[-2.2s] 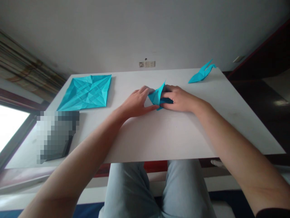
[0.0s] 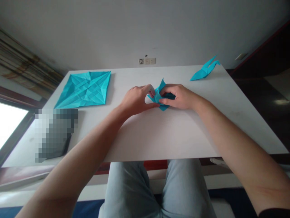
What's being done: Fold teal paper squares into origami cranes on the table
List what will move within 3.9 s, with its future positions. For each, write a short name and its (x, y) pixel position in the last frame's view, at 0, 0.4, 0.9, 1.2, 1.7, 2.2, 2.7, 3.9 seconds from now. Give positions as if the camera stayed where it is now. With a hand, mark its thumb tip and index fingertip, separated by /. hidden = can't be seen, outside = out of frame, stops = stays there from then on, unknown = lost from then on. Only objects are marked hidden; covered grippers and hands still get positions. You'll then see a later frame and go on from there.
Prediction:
left hand: (157, 105)/(153, 96) (158, 104)/(154, 100) (158, 103)/(154, 95) (157, 99)/(160, 77) (154, 101)/(151, 95) (156, 99)/(152, 97) (155, 105)/(153, 99) (155, 97)/(150, 96)
right hand: (159, 102)/(158, 101) (159, 103)/(160, 103) (159, 105)/(156, 101) (160, 107)/(155, 102) (163, 105)/(163, 104) (163, 108)/(162, 104) (164, 108)/(163, 104) (163, 104)/(163, 102)

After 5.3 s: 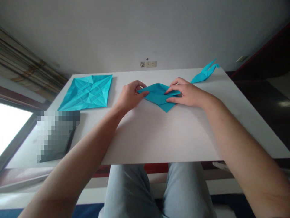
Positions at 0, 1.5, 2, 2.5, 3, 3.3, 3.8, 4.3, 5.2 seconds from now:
partly folded teal origami paper: (159, 96) (158, 97) (157, 97) (158, 97) (159, 101) (159, 104) stops
left hand: (147, 93)/(145, 89) (143, 87)/(142, 81) (146, 90)/(143, 91) (144, 90)/(139, 84) (149, 99)/(142, 85) (150, 98)/(147, 91) (157, 103)/(161, 100) (158, 107)/(164, 101) (159, 109)/(164, 101)
right hand: (166, 101)/(164, 96) (164, 106)/(161, 101) (164, 105)/(156, 92) (163, 106)/(157, 93) (164, 92)/(158, 85) (164, 93)/(160, 97) (167, 99)/(158, 92) (166, 102)/(158, 97) (167, 100)/(159, 100)

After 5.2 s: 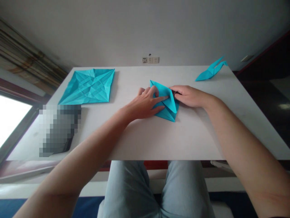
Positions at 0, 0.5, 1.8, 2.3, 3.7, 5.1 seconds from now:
partly folded teal origami paper: (164, 102) (163, 104) (165, 111) (158, 107) stops
left hand: (163, 106)/(168, 98) (158, 107)/(164, 104) (160, 120)/(167, 104) (161, 111)/(160, 109) (160, 109)/(160, 102) (159, 109)/(159, 102)
right hand: (171, 98)/(163, 97) (168, 98)/(162, 92) (171, 92)/(162, 89) (173, 99)/(172, 99) (177, 103)/(178, 101) (175, 106)/(172, 92)

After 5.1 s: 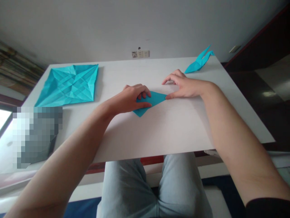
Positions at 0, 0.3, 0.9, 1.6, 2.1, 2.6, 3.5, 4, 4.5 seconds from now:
partly folded teal origami paper: (148, 101) (148, 101) (151, 98) (156, 95) (157, 92) (154, 90) (151, 87) (152, 83) (153, 86)
left hand: (149, 105)/(149, 97) (147, 104)/(148, 97) (149, 98)/(147, 93) (151, 102)/(156, 98) (153, 102)/(157, 95) (149, 96)/(148, 84) (144, 86)/(138, 86) (147, 80)/(136, 75) (146, 86)/(147, 82)
right hand: (165, 100)/(163, 86) (167, 95)/(167, 85) (156, 88)/(159, 77) (160, 81)/(162, 66) (157, 81)/(162, 67) (154, 91)/(160, 87) (153, 86)/(160, 82) (156, 80)/(161, 72) (157, 80)/(154, 78)

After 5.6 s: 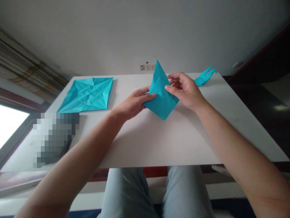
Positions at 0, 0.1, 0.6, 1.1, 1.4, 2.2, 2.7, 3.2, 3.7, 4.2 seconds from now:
partly folded teal origami paper: (161, 93) (160, 96) (158, 106) (158, 108) (157, 107) (161, 110) (161, 109) (161, 108) (161, 104) (160, 104)
left hand: (161, 95)/(161, 93) (161, 94)/(161, 95) (163, 99)/(159, 101) (164, 102)/(157, 103) (164, 102)/(156, 105) (156, 111)/(157, 106) (160, 123)/(161, 108) (155, 105)/(155, 105) (153, 101)/(152, 100) (152, 97)/(149, 105)
right hand: (162, 90)/(165, 80) (160, 92)/(164, 88) (157, 103)/(161, 96) (158, 106)/(160, 96) (158, 107)/(159, 94) (162, 105)/(159, 98) (164, 105)/(160, 104) (164, 100)/(165, 105) (163, 104)/(161, 102) (164, 104)/(161, 100)

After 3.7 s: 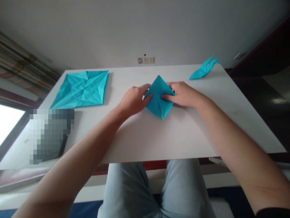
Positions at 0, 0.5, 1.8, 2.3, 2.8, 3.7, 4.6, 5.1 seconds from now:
left hand: (151, 95)/(150, 94) (149, 91)/(147, 99) (152, 99)/(153, 97) (151, 104)/(154, 96) (155, 103)/(154, 87) (156, 98)/(153, 90) (154, 95)/(156, 91) (154, 102)/(155, 92)
right hand: (161, 98)/(160, 96) (162, 98)/(160, 94) (162, 92)/(161, 86) (161, 94)/(164, 91) (160, 105)/(158, 78) (161, 105)/(152, 91) (161, 105)/(157, 87) (163, 105)/(157, 91)

